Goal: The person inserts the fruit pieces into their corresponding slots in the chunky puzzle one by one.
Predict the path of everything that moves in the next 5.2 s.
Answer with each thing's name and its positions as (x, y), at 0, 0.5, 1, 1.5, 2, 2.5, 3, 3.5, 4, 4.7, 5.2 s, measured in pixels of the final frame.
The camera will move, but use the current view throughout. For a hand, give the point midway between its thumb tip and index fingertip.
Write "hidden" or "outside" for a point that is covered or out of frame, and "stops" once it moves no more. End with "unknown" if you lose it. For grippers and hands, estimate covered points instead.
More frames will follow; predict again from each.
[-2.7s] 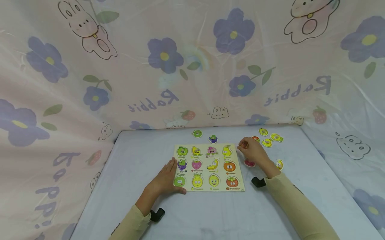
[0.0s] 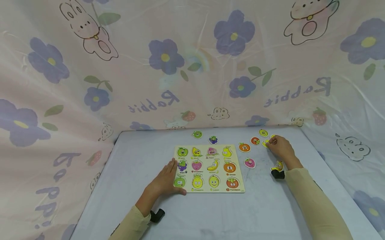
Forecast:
yellow pear puzzle piece: (267, 143) (267, 144) (265, 143) (261, 142) (256, 141) (251, 142) (245, 144) (240, 147) (234, 150) (229, 151) (226, 151)
right hand: (272, 145) (272, 145) (271, 144) (266, 142) (260, 142) (255, 143) (249, 145) (244, 148) (239, 150) (234, 152) (231, 152)

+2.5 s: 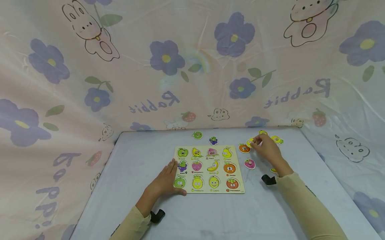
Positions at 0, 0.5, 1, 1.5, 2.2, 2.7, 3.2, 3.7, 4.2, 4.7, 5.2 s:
yellow pear puzzle piece: (251, 143) (245, 145) (240, 148) (234, 150) (229, 152) (226, 152) stops
right hand: (255, 144) (249, 146) (244, 149) (239, 151) (234, 153) (231, 153) (230, 153) (230, 154) (230, 154) (229, 152) (223, 146)

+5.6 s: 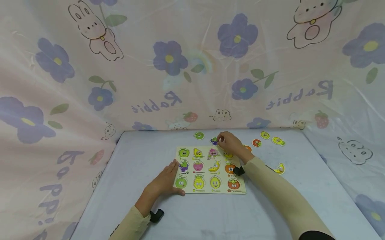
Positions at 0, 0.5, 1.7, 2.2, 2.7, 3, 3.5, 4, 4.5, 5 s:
purple grape puzzle piece: (215, 141) (214, 141) (213, 142) (211, 141) (206, 144) (204, 145) (200, 149) (196, 153) (193, 157) (188, 162)
right hand: (219, 143) (216, 141) (216, 141) (214, 141) (209, 144) (207, 145) (202, 150) (199, 154) (195, 157) (190, 161)

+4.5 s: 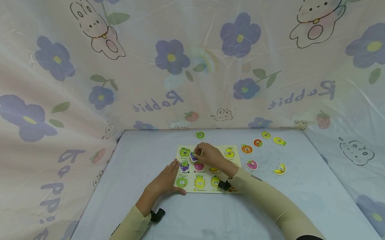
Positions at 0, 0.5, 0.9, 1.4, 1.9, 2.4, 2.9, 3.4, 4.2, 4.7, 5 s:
purple grape puzzle piece: (194, 157) (189, 161) (186, 164) stops
right hand: (196, 157) (192, 161) (189, 163) (187, 165) (186, 166) (185, 166) (185, 166) (190, 167) (207, 168) (224, 167) (235, 165)

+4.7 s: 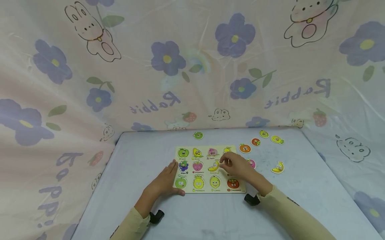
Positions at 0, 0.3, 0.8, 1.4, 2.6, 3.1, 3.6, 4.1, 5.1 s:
pink strawberry puzzle piece: (251, 163) (251, 163) (251, 163) (250, 164) (248, 163) (241, 161) (233, 162) (224, 162) (210, 163)
right hand: (223, 166) (233, 164) (250, 162) (253, 165) (252, 163) (245, 162) (237, 162) (228, 163) (213, 164)

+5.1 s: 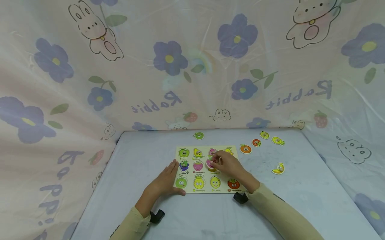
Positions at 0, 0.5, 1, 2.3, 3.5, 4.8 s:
pink strawberry puzzle piece: (211, 163) (205, 164) (199, 165) stops
right hand: (213, 164) (208, 165) (202, 165) (200, 167) (212, 169) (251, 164)

